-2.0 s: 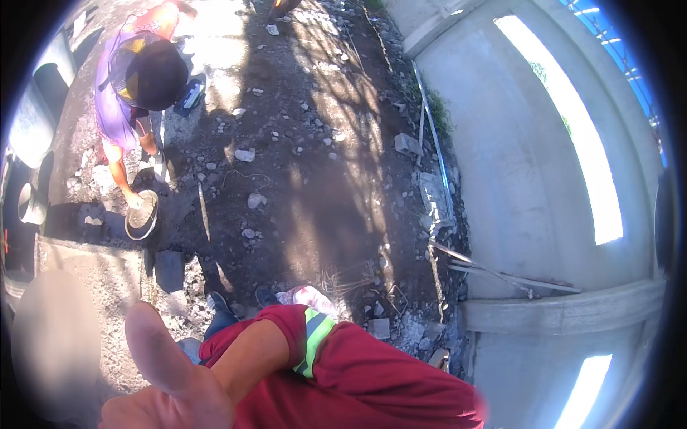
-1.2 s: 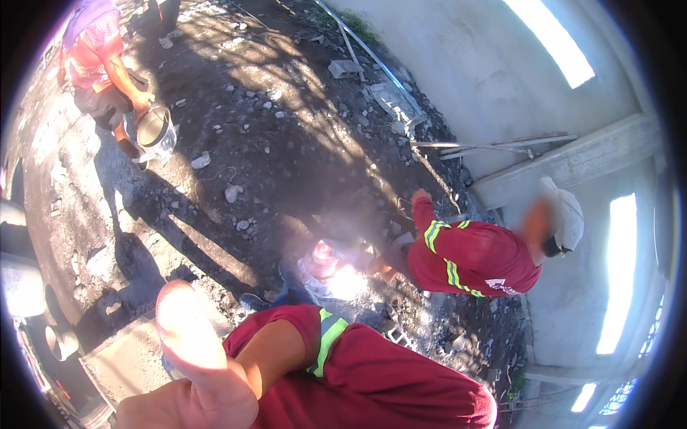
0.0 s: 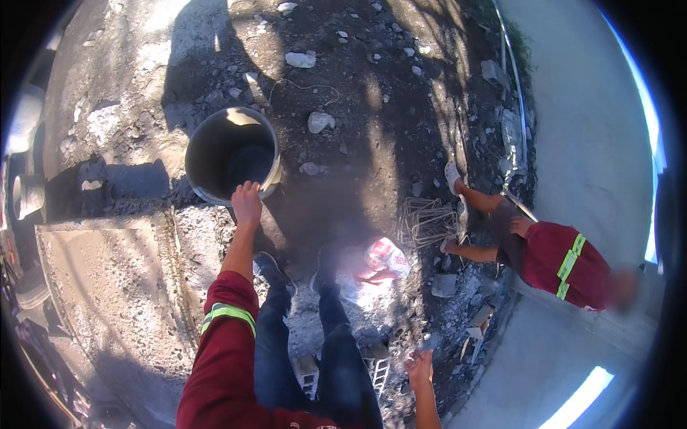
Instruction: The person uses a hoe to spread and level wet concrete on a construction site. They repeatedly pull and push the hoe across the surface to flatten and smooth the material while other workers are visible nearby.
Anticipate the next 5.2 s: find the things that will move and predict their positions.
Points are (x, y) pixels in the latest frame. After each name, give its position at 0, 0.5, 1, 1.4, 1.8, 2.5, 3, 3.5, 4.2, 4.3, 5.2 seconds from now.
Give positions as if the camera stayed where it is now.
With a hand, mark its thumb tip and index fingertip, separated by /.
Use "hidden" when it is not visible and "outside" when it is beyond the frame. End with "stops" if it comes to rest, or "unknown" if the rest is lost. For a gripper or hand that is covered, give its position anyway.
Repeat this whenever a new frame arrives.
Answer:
wooden D-handle shovel: hidden hidden hidden (580, 84) (580, 84) (465, 96) (556, 379) outside outside outside outside
left hand: (254, 195)/(256, 188) (229, 280)/(216, 281) (234, 357)/(224, 363) (300, 382)/(293, 389) (347, 416)/(342, 422) (405, 397)/(403, 397) outside outside outside outside outside
right hand: (429, 348)/(415, 349) (472, 249)/(473, 239) (549, 153)/(548, 150) (543, 119)/(540, 118) (534, 76)/(532, 75) (523, 21)/(515, 30) (423, 290)/(426, 267) outside outside outside/(183, 417) outside

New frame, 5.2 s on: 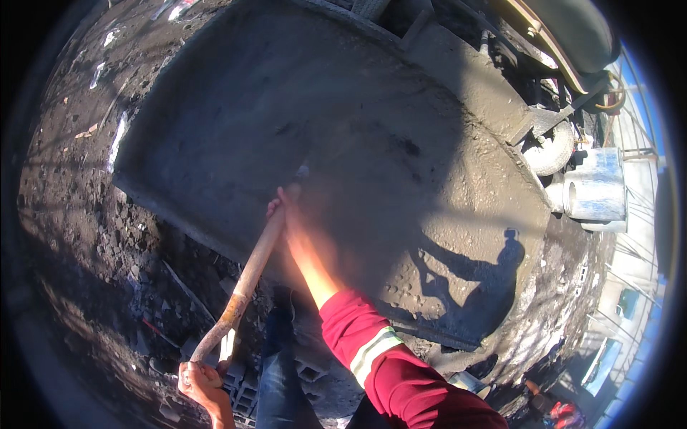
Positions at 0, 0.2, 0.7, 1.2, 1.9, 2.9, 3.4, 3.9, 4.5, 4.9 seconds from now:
wooden D-handle shovel: (266, 245) (217, 191) (304, 161) (396, 195) (485, 268) (327, 199) (406, 225) (463, 290) (252, 231) (259, 198)
left hand: (187, 364)/(199, 372) (168, 309)/(185, 320) (220, 225)/(228, 243) (306, 230)/(305, 248) (446, 248)/(434, 263) (236, 300)/(245, 313) (304, 256)/(306, 273) (421, 308)/(408, 309) (181, 336)/(196, 347) (181, 300)/(196, 311)
right hand: (281, 190)/(279, 200) (215, 156)/(217, 158) (307, 122)/(306, 125) (388, 154)/(387, 157) (468, 229)/(466, 231) (334, 172)/(335, 173) (402, 199)/(402, 202) (465, 274)/(461, 275) (269, 199)/(273, 201) (261, 167)/(263, 169)

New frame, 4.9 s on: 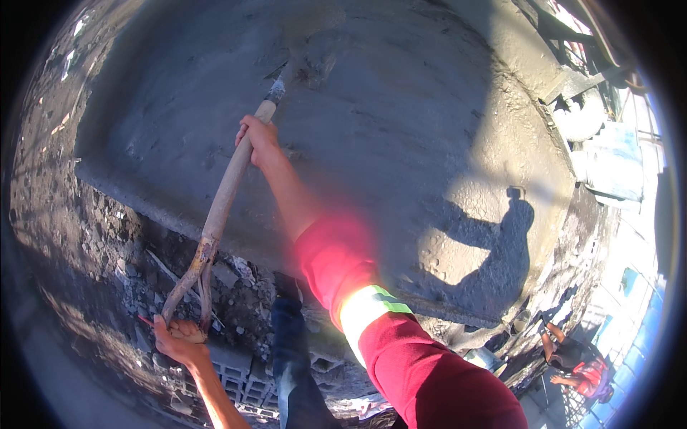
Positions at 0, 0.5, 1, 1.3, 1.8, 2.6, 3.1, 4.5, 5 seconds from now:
wooden D-handle shovel: (238, 163) (363, 195) (477, 265) (474, 300) (213, 222) (456, 310) (450, 350) (335, 274) (425, 352)
left hand: (151, 321)/(172, 331) (213, 312)/(231, 329) (419, 317)/(406, 334) (371, 390)/(350, 381) (149, 367)/(167, 374) (411, 361)/(403, 367) outside (234, 391)/(247, 397) outside
right hand: (242, 120)/(245, 122) (368, 155)/(366, 159) (476, 233)/(473, 239) (481, 271)/(476, 279) (218, 177)/(226, 176) (473, 271)/(471, 275) (490, 286)/(480, 294) (343, 214)/(343, 218) (465, 270)/(465, 280)

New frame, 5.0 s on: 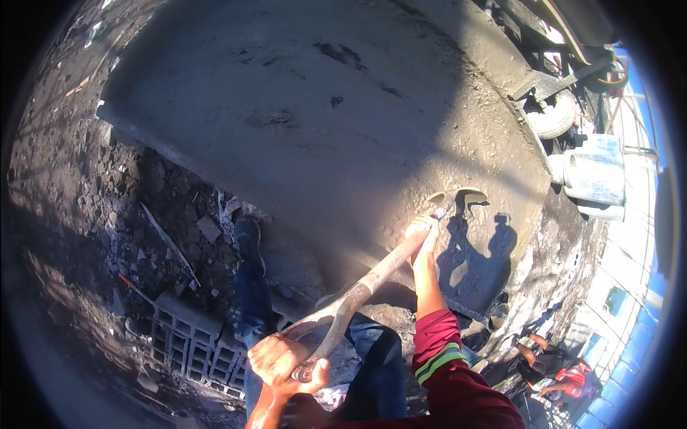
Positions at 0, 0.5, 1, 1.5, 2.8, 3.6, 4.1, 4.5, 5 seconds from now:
wooden D-handle shovel: (386, 268) (145, 202) (166, 211) (165, 230) (464, 264) (200, 179) (318, 231) (478, 249) (188, 156)
left hand: (314, 355)/(294, 354) (110, 348)/(126, 352) (100, 344)/(114, 353) (96, 370)/(99, 378) (407, 336)/(386, 332) (16, 220)/(21, 247) (130, 268)/(136, 305) (466, 338)/(456, 335) (37, 202)/(41, 231)
right hand: (427, 214)/(427, 224) (151, 165)/(154, 168) (174, 176)/(176, 179) (172, 189)/(174, 193) (476, 239)/(473, 244) (234, 162)/(230, 168) (339, 197)/(340, 206) (486, 209)/(481, 216) (231, 140)/(228, 144)

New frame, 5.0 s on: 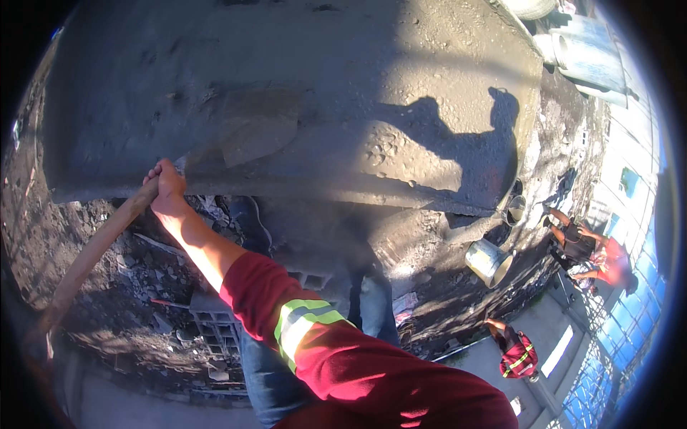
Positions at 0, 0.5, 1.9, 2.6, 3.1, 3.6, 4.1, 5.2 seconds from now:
wooden D-handle shovel: (133, 209) (192, 146) (475, 219) (203, 227) (203, 256) (436, 155) (396, 183) (453, 190)
left hand: (63, 347)/(79, 361) (334, 270)/(322, 287) (407, 289)/(420, 298) (140, 378)/(145, 387) (107, 395)/(128, 413) (439, 252)/(416, 264) (288, 350)/(278, 351) (431, 303)/(417, 306)
right hand: (165, 157)/(165, 164) (213, 128)/(212, 131) (470, 191)/(481, 196) (207, 186)/(209, 191) (218, 198)/(219, 206) (438, 103)/(437, 110) (411, 127)/(411, 138) (469, 141)/(468, 146)

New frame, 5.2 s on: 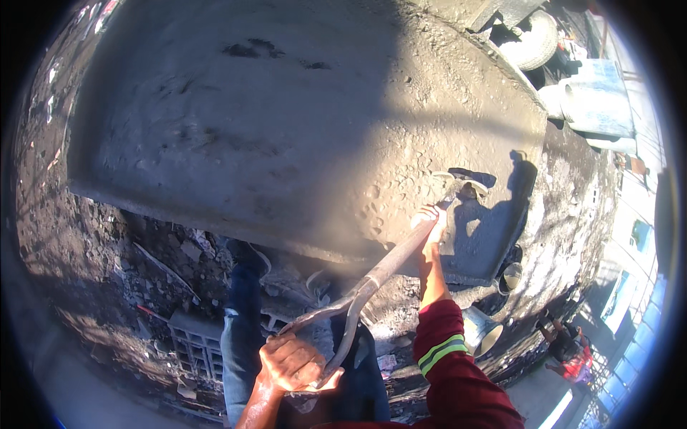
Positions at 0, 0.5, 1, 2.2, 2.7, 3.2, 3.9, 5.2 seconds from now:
wooden D-handle shovel: (395, 257) (217, 226) (220, 135) (387, 268) (224, 171) (174, 92) (211, 47) (127, 91)
left hand: (334, 364)/(314, 363) (153, 346)/(166, 355) (170, 243)/(184, 252) (262, 357)/(242, 352) (90, 292)/(94, 286) (96, 257)/(108, 269) (102, 137)/(109, 147) (115, 180)/(132, 176)
right hand: (438, 207)/(437, 212) (229, 179)/(235, 181) (224, 98)/(226, 102) (453, 231)/(433, 234) (398, 105)/(363, 118) (187, 68)/(191, 71) (236, 30)/(236, 33) (123, 86)/(128, 86)

